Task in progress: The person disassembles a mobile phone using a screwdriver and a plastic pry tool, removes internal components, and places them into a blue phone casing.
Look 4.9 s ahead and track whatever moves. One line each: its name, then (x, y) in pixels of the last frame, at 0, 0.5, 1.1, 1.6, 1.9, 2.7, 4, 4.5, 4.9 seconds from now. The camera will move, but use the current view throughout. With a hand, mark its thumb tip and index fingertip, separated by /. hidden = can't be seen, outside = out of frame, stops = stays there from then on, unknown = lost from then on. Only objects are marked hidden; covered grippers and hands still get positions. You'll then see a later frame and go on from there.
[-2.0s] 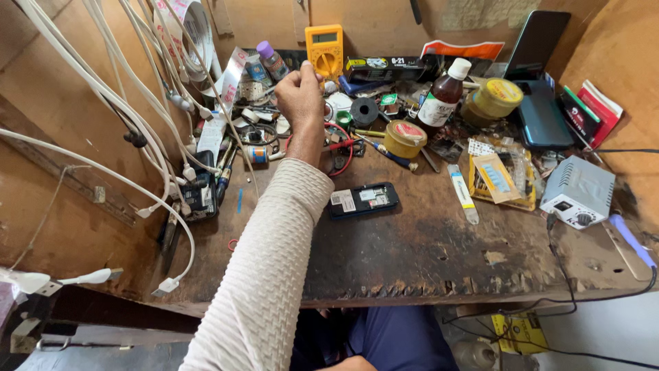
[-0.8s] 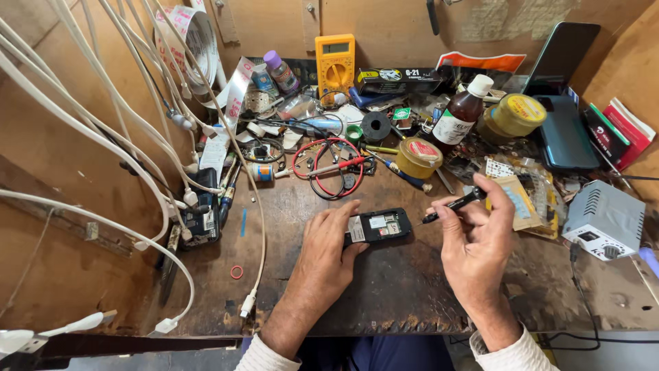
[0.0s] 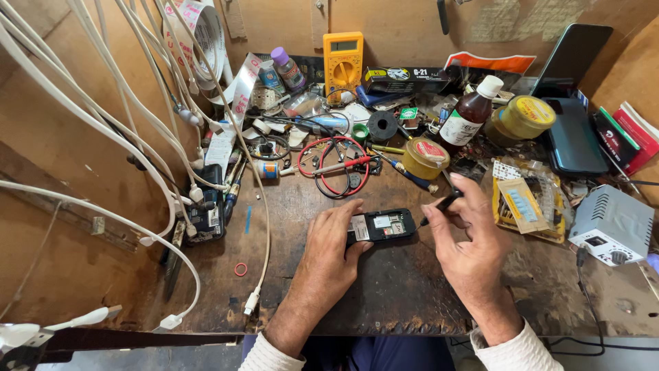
black and blue keypad phone: (380, 227) (380, 227) (382, 226) (379, 225) (380, 217) (388, 209) stops
black precision screwdriver: (440, 208) (437, 206) (439, 206) (439, 211) (438, 205) (443, 186) (444, 191) (447, 192) (462, 199)
left hand: (366, 246)/(358, 201) (366, 244)/(358, 203) (366, 244)/(360, 204) (375, 245)/(363, 205) (379, 236)/(369, 197) (399, 202)/(370, 182) (386, 235)/(382, 187) stops
right hand: (429, 208)/(457, 176) (426, 215)/(447, 173) (430, 206)/(449, 177) (444, 204)/(458, 174) (437, 191)/(454, 164) (437, 184)/(460, 151) (448, 188)/(456, 159) (445, 189)/(463, 152) (464, 196)/(488, 162)

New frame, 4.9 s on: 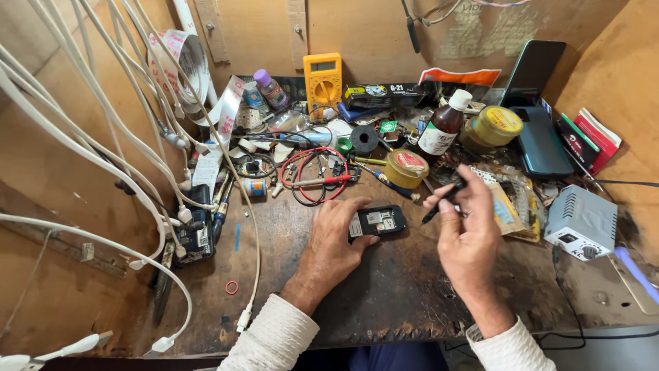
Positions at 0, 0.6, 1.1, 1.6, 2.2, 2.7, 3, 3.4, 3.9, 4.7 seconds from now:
black precision screwdriver: (441, 203) (437, 193) (428, 193) (420, 191) (417, 191) (417, 189) (416, 187) (417, 191) stops
right hand: (443, 200)/(461, 168) (431, 192)/(463, 160) (420, 192)/(449, 159) (411, 192)/(430, 156) (409, 195)/(427, 158) (409, 191)/(428, 153) (406, 192)/(428, 154) (405, 196)/(424, 160) (409, 191)/(426, 160) (410, 189)/(426, 156)

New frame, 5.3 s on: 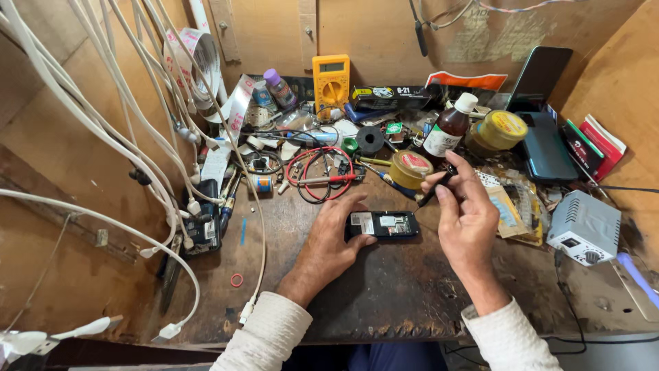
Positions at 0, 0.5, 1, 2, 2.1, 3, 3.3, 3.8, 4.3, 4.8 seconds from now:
black and blue keypad phone: (382, 224) (383, 225) (382, 225) (381, 209) (386, 213) (361, 212) (363, 214) (374, 216) stops
black precision screwdriver: (433, 191) (436, 189) (450, 188) (469, 208) (471, 209) (427, 208) (424, 212) (454, 228) (446, 197) (412, 207)
left hand: (371, 241)/(364, 193) (373, 243)/(365, 197) (371, 242)/(363, 197) (367, 224)/(375, 201) (364, 224)/(378, 205) (356, 214)/(349, 195) (358, 222)/(348, 201) (369, 234)/(356, 197) (363, 233)/(359, 191) (361, 231)/(356, 194)
right hand: (435, 188)/(446, 158) (427, 184)/(446, 152) (447, 191)/(474, 154) (463, 208)/(501, 179) (463, 210)/(501, 181) (409, 208)/(418, 205) (410, 217)/(420, 214) (425, 241)/(445, 233) (442, 194)/(443, 183) (407, 211)/(429, 184)

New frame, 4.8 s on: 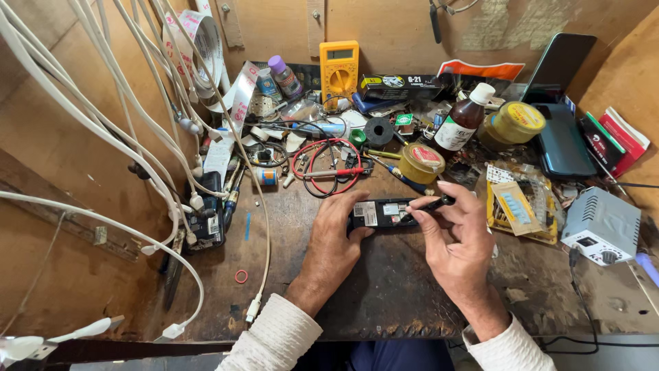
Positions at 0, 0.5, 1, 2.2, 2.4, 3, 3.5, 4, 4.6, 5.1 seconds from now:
black precision screwdriver: (425, 208) (410, 202) (413, 201) (408, 191) (404, 192) (404, 190) (405, 192) (406, 191) (432, 185) (414, 170)
right hand: (419, 212)/(444, 184) (397, 207)/(418, 174) (404, 207)/(421, 167) (401, 199)/(412, 158) (399, 191)/(410, 157) (401, 188)/(409, 157) (408, 184)/(409, 156) (403, 185)/(412, 154) (431, 185)/(454, 149) (408, 174)/(431, 140)

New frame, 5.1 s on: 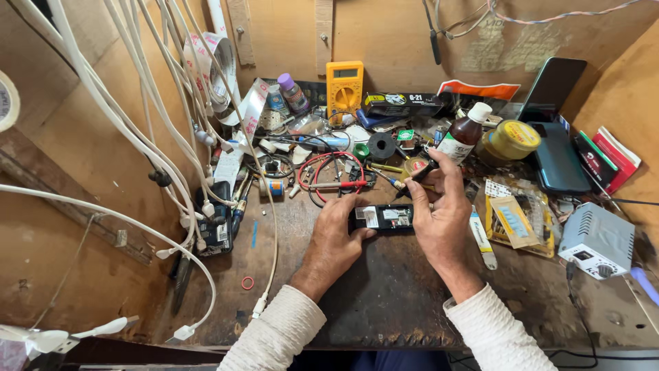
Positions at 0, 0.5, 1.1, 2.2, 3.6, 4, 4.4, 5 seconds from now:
black precision screwdriver: (415, 179) (394, 179) (396, 179) (401, 178) (400, 179) (405, 174) (404, 180) (470, 183)
right hand: (409, 183)/(430, 151) (382, 183)/(398, 151) (388, 180)/(399, 147) (400, 173)/(407, 140) (396, 174)/(404, 141) (394, 175)/(411, 142) (401, 176)/(411, 138) (468, 184)/(503, 148)

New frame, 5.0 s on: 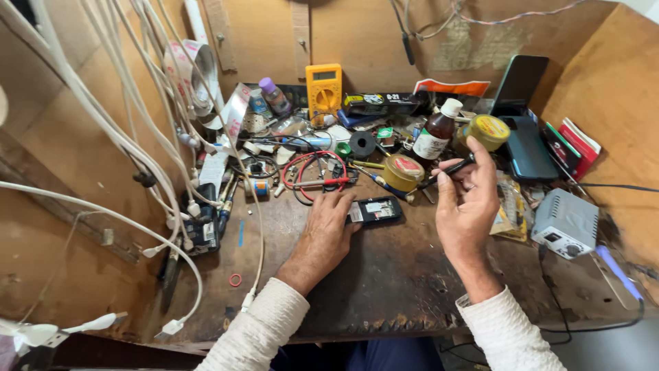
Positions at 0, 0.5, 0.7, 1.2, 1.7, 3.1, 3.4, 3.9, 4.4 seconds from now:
black and blue keypad phone: (370, 211) (390, 214) (395, 214) (394, 216) (381, 200) (344, 221) stops
black precision screwdriver: (443, 174) (465, 178) (467, 178) (460, 181) (467, 180) (426, 202) (416, 179) (391, 195) (381, 199)
left hand: (355, 227)/(354, 193) (374, 222)/(380, 210) (372, 226)/(388, 210) (373, 228)/(388, 212) (367, 213)/(369, 197) (354, 239)/(339, 209) (353, 233)/(340, 204) stops
right hand: (442, 175)/(471, 139) (461, 178)/(496, 146) (460, 179)/(497, 147) (455, 180)/(488, 150) (466, 181)/(504, 156) (420, 203)/(426, 186) (410, 182)/(411, 174) (384, 197)/(399, 165) (377, 199)/(388, 170)

